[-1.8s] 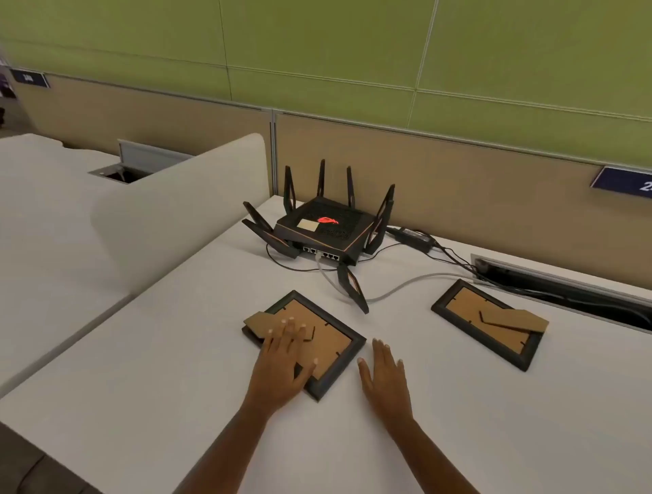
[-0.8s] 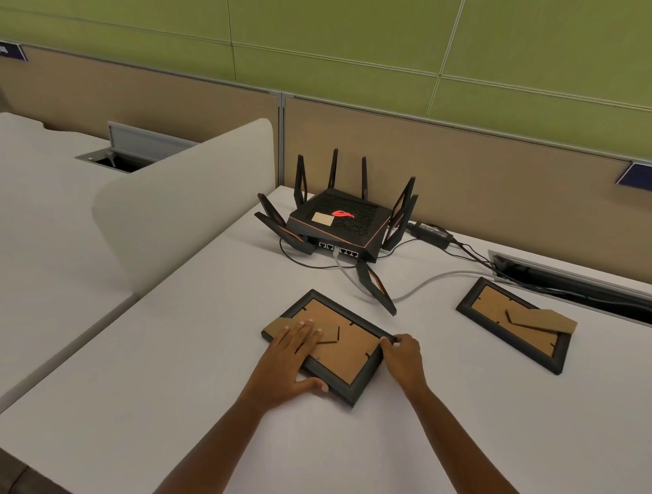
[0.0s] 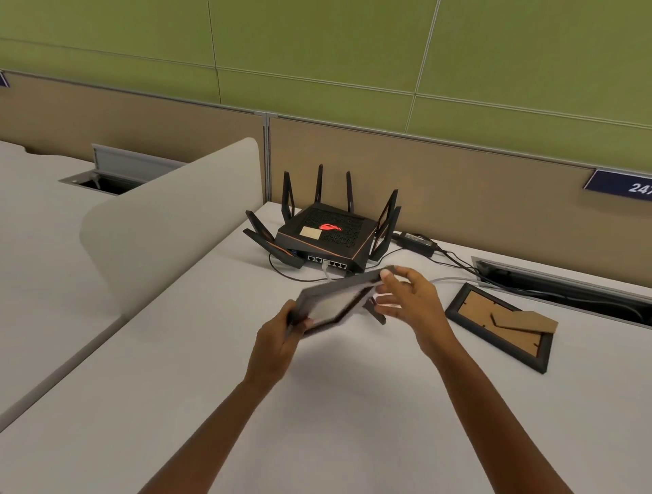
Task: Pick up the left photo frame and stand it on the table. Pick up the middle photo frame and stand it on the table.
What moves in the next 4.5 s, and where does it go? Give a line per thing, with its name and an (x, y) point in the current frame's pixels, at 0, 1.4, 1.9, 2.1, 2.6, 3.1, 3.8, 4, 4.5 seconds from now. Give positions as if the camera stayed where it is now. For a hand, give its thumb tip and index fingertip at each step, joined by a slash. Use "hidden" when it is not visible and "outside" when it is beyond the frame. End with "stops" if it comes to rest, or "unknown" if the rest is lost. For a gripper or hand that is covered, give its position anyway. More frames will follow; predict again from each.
photo frame with birthday picture: (340, 299) (399, 323) (428, 336) (435, 338) (432, 344) stops
left hand: (308, 317)/(307, 310) (359, 331)/(370, 333) (381, 327)/(379, 323) (389, 325)/(391, 326) (377, 315)/(403, 322) (384, 318)/(405, 326) (588, 319)/(565, 274) (607, 349)/(593, 305) (544, 370)/(510, 338)
right hand: (382, 270)/(380, 268) (453, 326)/(437, 326) (484, 343)/(465, 342) (490, 347)/(470, 344) (475, 362)/(463, 354) (472, 368)/(460, 360) (547, 358)/(537, 349) (572, 357)/(562, 350) (555, 349)/(558, 338)

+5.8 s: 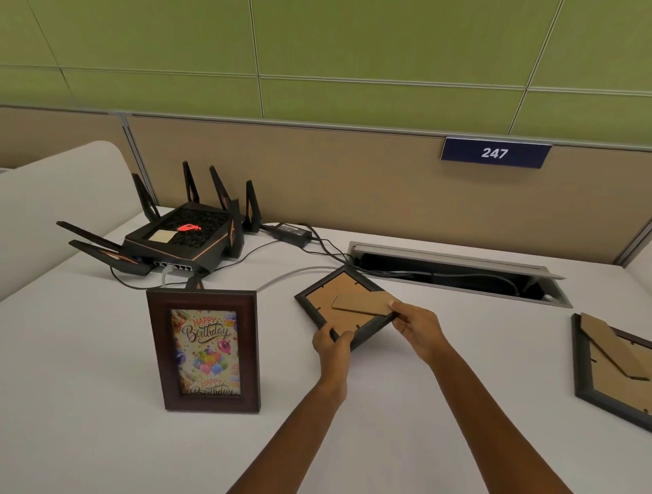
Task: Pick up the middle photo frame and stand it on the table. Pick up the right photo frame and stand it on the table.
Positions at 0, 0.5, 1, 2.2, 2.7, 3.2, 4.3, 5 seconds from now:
photo frame with flower picture: (348, 306) (353, 324) (370, 375) (378, 402) (359, 363) (349, 356) stops
left hand: (351, 332)/(334, 321) (322, 306)/(371, 313) (363, 394)/(374, 378) (343, 372)/(352, 368) (316, 363)/(316, 348) (309, 360)/(309, 346) (417, 435)/(422, 386) (531, 443)/(506, 391)
right hand: (390, 303)/(389, 304) (355, 359)/(354, 331) (430, 414)/(416, 407) (409, 404)/(401, 391) (383, 376)/(382, 359) (369, 367)/(370, 349) (431, 419)/(434, 394) (605, 465)/(629, 440)

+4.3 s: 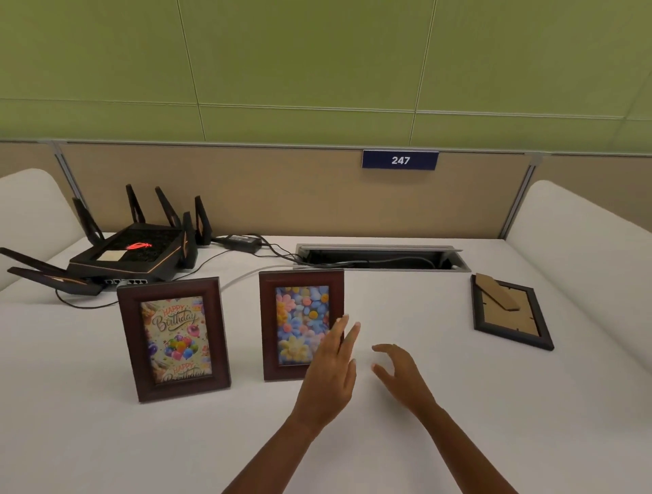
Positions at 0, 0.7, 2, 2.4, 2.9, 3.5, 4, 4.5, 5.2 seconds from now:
photo frame with donut picture: (508, 310) (508, 310) (502, 301) (511, 288) (508, 290) (465, 298) (457, 312) (449, 309) (434, 310)
left hand: (359, 365)/(358, 328) (442, 362)/(424, 331) (465, 304)/(466, 306) (463, 292)/(466, 283) (462, 289)/(470, 286) (435, 266)/(440, 260) (416, 276)/(435, 283) (401, 299)/(428, 307) (389, 287)/(416, 297)
right hand: (372, 361)/(373, 344) (492, 367)/(505, 348) (535, 325)/(535, 334) (550, 304)/(541, 305) (549, 286)/(524, 294) (483, 319)/(485, 315) (477, 329)/(469, 322) (468, 327)/(465, 320) (447, 337)/(446, 323)

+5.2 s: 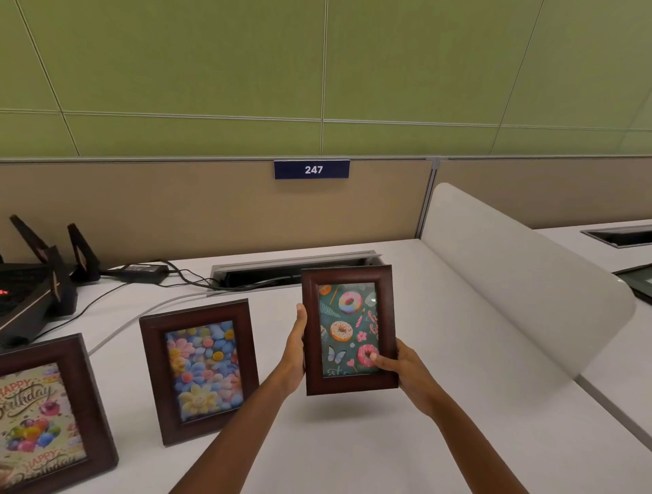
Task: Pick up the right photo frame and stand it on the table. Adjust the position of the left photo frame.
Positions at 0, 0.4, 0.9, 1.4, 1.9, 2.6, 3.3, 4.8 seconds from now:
photo frame with birthday picture: (37, 423) (37, 423) (37, 423) (37, 423) (37, 423) (37, 423) (37, 423) outside
left hand: (304, 309)/(333, 317) (312, 315)/(338, 321) (311, 324)/(336, 327) (306, 348)/(315, 342) (319, 395)/(300, 366) (141, 462)/(128, 427) outside outside
right hand: (366, 354)/(365, 339) (366, 356)/(368, 340) (366, 357)/(370, 342) (379, 368)/(393, 346) (354, 389)/(362, 363) (157, 441)/(165, 406) (93, 457)/(139, 415) outside

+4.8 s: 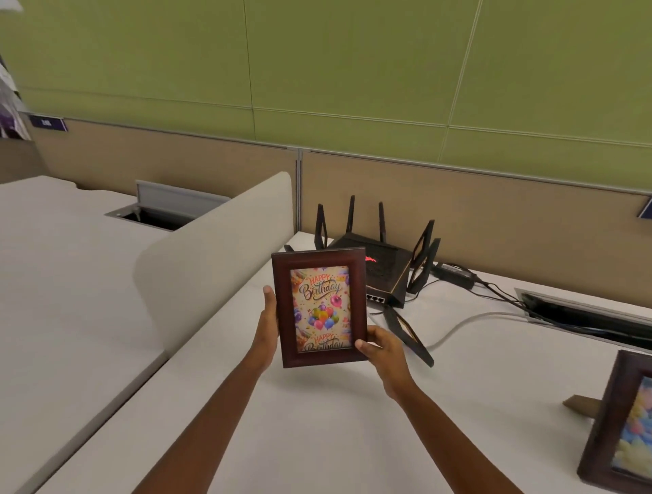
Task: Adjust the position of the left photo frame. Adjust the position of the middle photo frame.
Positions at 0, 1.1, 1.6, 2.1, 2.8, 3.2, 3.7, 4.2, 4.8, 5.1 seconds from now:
photo frame with birthday picture: (321, 308) (281, 297) stops
photo frame with flower picture: (627, 423) (627, 423) (627, 423) (627, 423) (627, 423) (650, 430) (643, 426) (608, 361) (569, 325) (569, 325)
left hand: (271, 289)/(305, 291) (243, 283)/(265, 282) (266, 347)/(244, 336) (387, 379)/(370, 355) (568, 397)/(558, 394) (574, 379)/(585, 396) (573, 376)/(603, 394) (546, 322)/(577, 338) (520, 293)/(543, 304) (521, 296)/(543, 306)
right hand: (355, 338)/(352, 331) (308, 322)/(311, 310) (326, 363)/(338, 339) (432, 414)/(429, 397) outside outside outside (622, 387)/(617, 366) (580, 346)/(574, 331) (578, 346)/(575, 331)

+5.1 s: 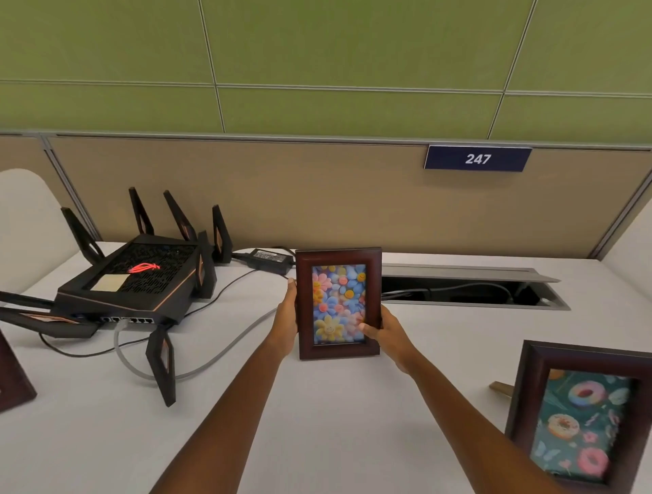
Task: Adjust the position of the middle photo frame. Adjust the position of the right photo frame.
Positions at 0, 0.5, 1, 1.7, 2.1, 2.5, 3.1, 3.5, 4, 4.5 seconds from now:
photo frame with donut picture: (581, 423) (581, 423) (581, 423) (581, 423) (576, 424) (574, 422) (622, 367) (621, 324) (626, 321) (619, 323)
left hand: (294, 281)/(320, 287) (305, 380)/(285, 363) (364, 455)/(345, 418) (521, 443)/(478, 403) (539, 425)/(518, 410) (547, 414)/(543, 405) (586, 350)/(591, 345) (566, 350)/(557, 334) (574, 344)/(565, 328) (562, 387)/(551, 351)
right hand: (356, 322)/(361, 303) (378, 385)/(395, 353) (431, 491)/(425, 450) outside (609, 466)/(608, 441) (593, 453)/(584, 432) (629, 408)/(625, 372) (636, 361)/(633, 334) (638, 352)/(626, 332) (626, 360)/(631, 347)

